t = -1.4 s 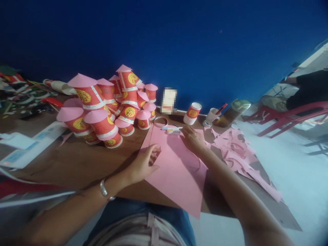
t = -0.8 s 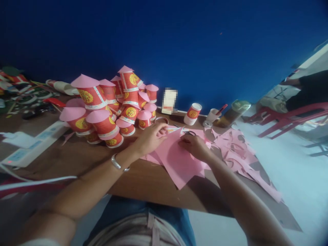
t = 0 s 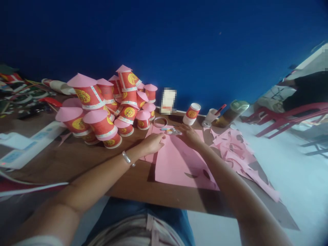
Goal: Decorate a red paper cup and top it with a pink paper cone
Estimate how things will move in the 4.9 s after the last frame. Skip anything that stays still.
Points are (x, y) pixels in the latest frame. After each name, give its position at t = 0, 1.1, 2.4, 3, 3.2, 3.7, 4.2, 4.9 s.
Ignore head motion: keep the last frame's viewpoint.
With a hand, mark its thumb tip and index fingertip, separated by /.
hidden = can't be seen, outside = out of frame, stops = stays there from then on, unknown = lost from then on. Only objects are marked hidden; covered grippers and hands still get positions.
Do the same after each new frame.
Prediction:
black-handled scissors: (177, 132) (188, 135) (198, 135) (195, 137) (189, 139) (187, 142) (182, 144) (179, 144)
tape ring: (160, 122) (162, 120) (170, 153) (170, 146) (171, 147) (170, 144) (167, 146) (167, 161)
left hand: (162, 143)/(165, 138) (157, 122)/(161, 123) (161, 157)/(165, 162) (165, 150)/(167, 153) (168, 148)/(167, 152) (166, 148)/(168, 151) (166, 150)/(167, 151) (160, 164)/(162, 170)
right hand: (177, 134)/(173, 127) (188, 135)/(190, 136) (198, 135)/(202, 135) (196, 141)/(196, 139) (193, 142)/(192, 139) (190, 144)/(187, 141) (185, 147)/(184, 143) (181, 149)/(180, 145)

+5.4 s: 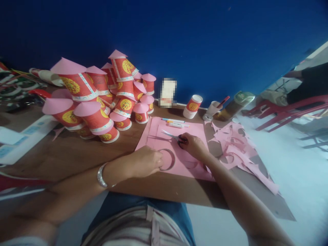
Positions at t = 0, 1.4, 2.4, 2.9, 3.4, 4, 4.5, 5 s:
black-handled scissors: (177, 138) (168, 147) (193, 141) (196, 139) (193, 137) (183, 133) stops
left hand: (159, 166)/(157, 168) (151, 159)/(152, 154) (151, 139)/(152, 141) (176, 116)/(174, 117) (172, 126)/(172, 127) (167, 128)/(167, 129) (165, 127)/(166, 126) (167, 124)/(168, 118)
right hand: (180, 143)/(179, 139) (174, 153)/(171, 147) (199, 144)/(196, 139) (200, 141)/(197, 138) (201, 142)/(198, 140) (188, 126)/(184, 125) stops

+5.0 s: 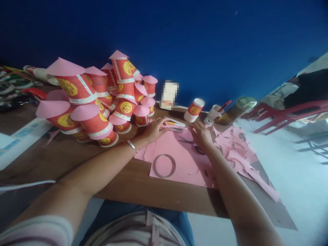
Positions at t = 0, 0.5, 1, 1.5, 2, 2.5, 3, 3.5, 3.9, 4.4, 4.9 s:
white marker with orange end: (175, 129) (180, 130) (195, 128) (193, 126) (192, 127) (190, 128) (177, 141) (172, 144) (182, 148) (186, 180) (172, 197)
left hand: (168, 128)/(169, 121) (171, 130)/(171, 131) (167, 129)/(171, 125) (164, 176)/(167, 156) (163, 179)/(165, 157) (163, 178)/(165, 159) stops
right hand: (189, 128)/(187, 127) (189, 124)/(187, 127) (194, 123)/(193, 124) (191, 123)/(192, 128) (189, 124)/(189, 128) (188, 125)/(187, 130) (172, 140)/(174, 143) (169, 142)/(171, 145) (177, 149)/(178, 153) (185, 175)/(182, 180) (171, 194)/(169, 195)

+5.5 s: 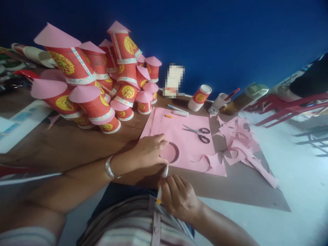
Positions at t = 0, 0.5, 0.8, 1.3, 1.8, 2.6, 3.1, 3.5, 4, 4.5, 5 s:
white marker with orange end: (162, 183) (196, 167) (174, 138) (174, 141) (168, 135) (159, 125) (165, 130) (166, 130) (158, 131) (149, 151) (153, 172)
left hand: (166, 163)/(166, 146) (166, 163)/(166, 147) (166, 162)/(168, 144) (167, 164)/(166, 144) (169, 139)/(177, 139) (166, 129)/(163, 129) (170, 134)/(166, 131) (170, 134)/(167, 132) (162, 136)/(158, 133) (153, 151)/(152, 151) (152, 168)/(156, 172)
right hand: (162, 184)/(161, 184) (192, 179)/(183, 169) (176, 158)/(169, 141) (173, 162)/(169, 143) (173, 159)/(170, 146) stops

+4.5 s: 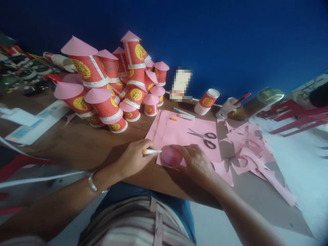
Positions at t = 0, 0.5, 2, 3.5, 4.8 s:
tape ring: (172, 156) (172, 156) (173, 156) (207, 121) (209, 121)
white marker with orange end: (152, 152) (155, 173) (165, 119) hidden (177, 119)
orange marker cap: (174, 119) (174, 119) (174, 119) (174, 119) (191, 120)
left hand: (157, 152)/(156, 153) (154, 169)/(158, 173) (164, 118)/(170, 118) (169, 124)/(171, 121) (171, 121)/(176, 119)
right hand: (176, 161)/(174, 147) (174, 161)/(174, 148) (175, 164)/(170, 145) (203, 123)/(220, 106) (190, 120)/(191, 119)

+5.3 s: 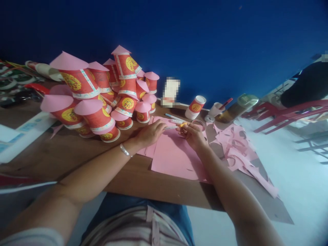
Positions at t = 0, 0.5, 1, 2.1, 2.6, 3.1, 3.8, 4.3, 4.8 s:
pink paper sheet: (181, 154) (181, 154) (181, 154) (181, 154) (181, 154) (181, 154) (175, 140) (174, 137) (174, 135)
orange marker cap: (183, 124) (181, 126) (178, 130) (179, 127) (178, 125) (178, 125) hidden hidden hidden
left hand: (163, 129)/(166, 128) (164, 130)/(166, 129) (160, 130)/(165, 131) (164, 138)/(161, 129) (164, 137)/(162, 133) (164, 135)/(164, 128) (165, 128)/(164, 128) unknown
right hand: (183, 124)/(181, 126) (180, 126)/(180, 127) (176, 131)/(177, 130) (181, 127)/(178, 127) (172, 137)/(174, 129) (174, 134)/(173, 131) (190, 120)/(188, 117) (200, 141)/(194, 138) (207, 137)/(202, 135)

